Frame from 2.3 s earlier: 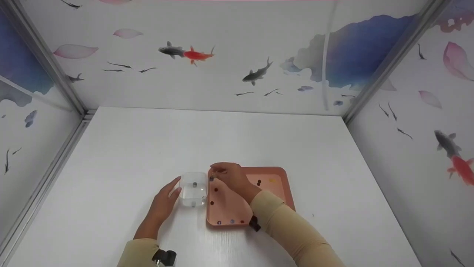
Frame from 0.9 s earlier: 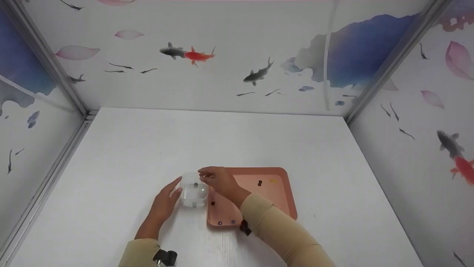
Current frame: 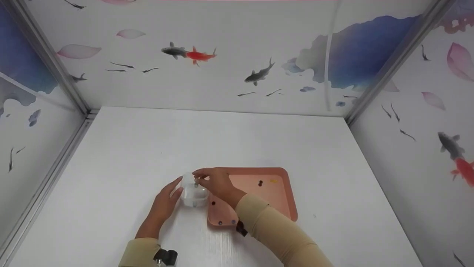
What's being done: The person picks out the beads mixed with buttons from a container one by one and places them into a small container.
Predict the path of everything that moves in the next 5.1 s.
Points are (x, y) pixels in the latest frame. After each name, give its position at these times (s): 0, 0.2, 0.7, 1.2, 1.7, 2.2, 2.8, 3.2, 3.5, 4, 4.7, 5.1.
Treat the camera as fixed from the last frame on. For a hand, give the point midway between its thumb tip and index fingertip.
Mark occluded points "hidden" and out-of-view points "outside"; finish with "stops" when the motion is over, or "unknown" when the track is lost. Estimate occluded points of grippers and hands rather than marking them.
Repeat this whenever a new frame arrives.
clear glass bead: (196, 177) (195, 177) (196, 186) (197, 195) (198, 204) stops
right hand: (199, 178) (198, 178) (196, 177) (197, 175) (202, 174) (206, 172) (212, 169) (216, 168) (219, 168) (223, 168) (228, 169) (228, 169)

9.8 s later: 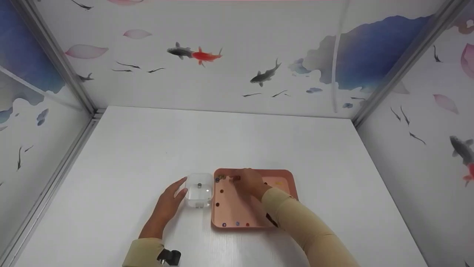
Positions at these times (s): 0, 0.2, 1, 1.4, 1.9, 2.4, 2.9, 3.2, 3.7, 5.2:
green-tinted glass bead: (231, 178) (231, 177) (234, 173) (233, 172) (233, 171) (231, 169) (228, 167) (225, 168) (221, 169) (201, 176)
right hand: (236, 177) (236, 177) (238, 173) (237, 172) (238, 170) (235, 169) (232, 167) (229, 167) (224, 169) (206, 177)

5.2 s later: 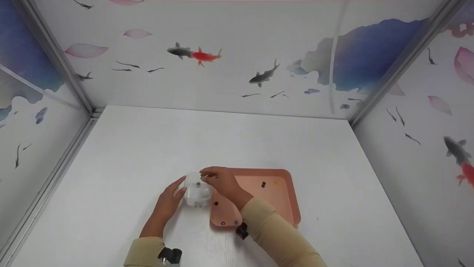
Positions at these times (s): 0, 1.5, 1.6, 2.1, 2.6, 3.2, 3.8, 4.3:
green-tinted glass bead: (201, 174) (200, 197) stops
right hand: (205, 176) (202, 175) (203, 175) (205, 174) (209, 170) (216, 165) (220, 164) (224, 163)

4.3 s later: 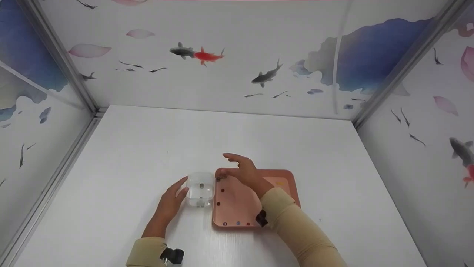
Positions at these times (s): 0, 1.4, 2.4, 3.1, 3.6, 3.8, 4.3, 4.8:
right hand: (226, 163) (233, 167) (231, 174) (227, 178) stops

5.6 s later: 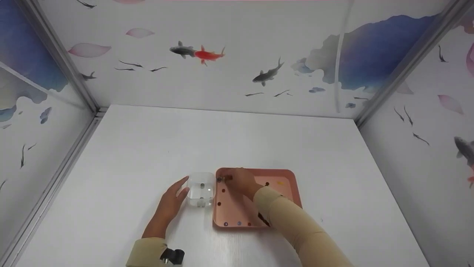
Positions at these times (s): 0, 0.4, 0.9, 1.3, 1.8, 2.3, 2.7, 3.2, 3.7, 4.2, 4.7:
yellow-green glass bead: (224, 178) (224, 178) (225, 176) (225, 174) (228, 171) (230, 169) (228, 168) (224, 168) (220, 169) (215, 171) (211, 173)
right hand: (226, 178) (228, 178) (229, 176) (230, 174) (232, 171) (234, 169) (233, 168) (228, 169) (223, 170) (219, 172) (215, 174)

